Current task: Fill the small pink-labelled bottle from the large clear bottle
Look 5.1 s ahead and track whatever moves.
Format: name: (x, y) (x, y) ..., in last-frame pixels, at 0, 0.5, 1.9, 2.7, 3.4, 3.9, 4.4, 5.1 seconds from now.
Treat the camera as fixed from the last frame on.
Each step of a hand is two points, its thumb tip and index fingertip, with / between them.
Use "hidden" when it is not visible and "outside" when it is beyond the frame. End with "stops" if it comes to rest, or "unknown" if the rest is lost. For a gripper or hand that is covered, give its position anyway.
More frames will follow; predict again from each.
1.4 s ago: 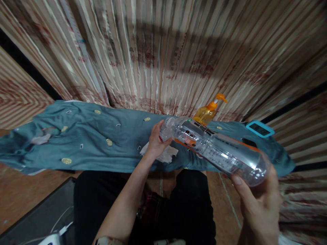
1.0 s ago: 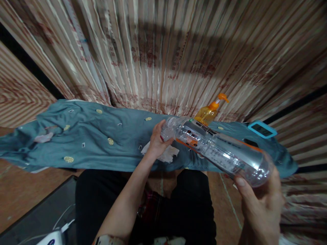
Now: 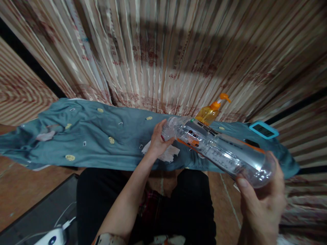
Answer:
right hand: (232, 174)/(270, 156) (234, 173)/(271, 154) (233, 171)/(270, 152) (234, 172)/(272, 151) stops

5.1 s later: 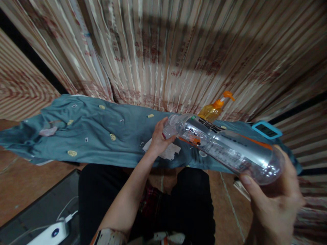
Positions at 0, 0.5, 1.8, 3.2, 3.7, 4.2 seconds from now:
right hand: (232, 173)/(277, 149) (232, 173)/(276, 149) (232, 173)/(276, 148) (233, 168)/(271, 143) unknown

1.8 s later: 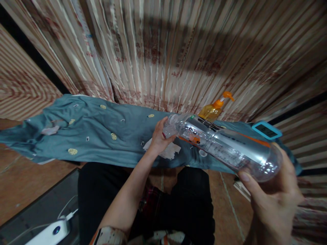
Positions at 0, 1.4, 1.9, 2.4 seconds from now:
large clear bottle with silver and orange label: (227, 146) (223, 142) (228, 146) (232, 150)

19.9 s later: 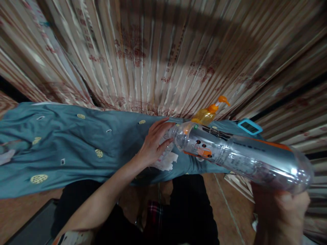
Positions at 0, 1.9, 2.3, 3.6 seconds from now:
large clear bottle with silver and orange label: (240, 155) (230, 151) (231, 151) (237, 153)
left hand: (174, 141)/(176, 125) (163, 165)/(154, 141) (164, 166)/(155, 143) (162, 162)/(155, 144)
right hand: (269, 183)/(272, 154) (230, 158)/(228, 146) (229, 159)/(227, 148) (229, 161)/(228, 154)

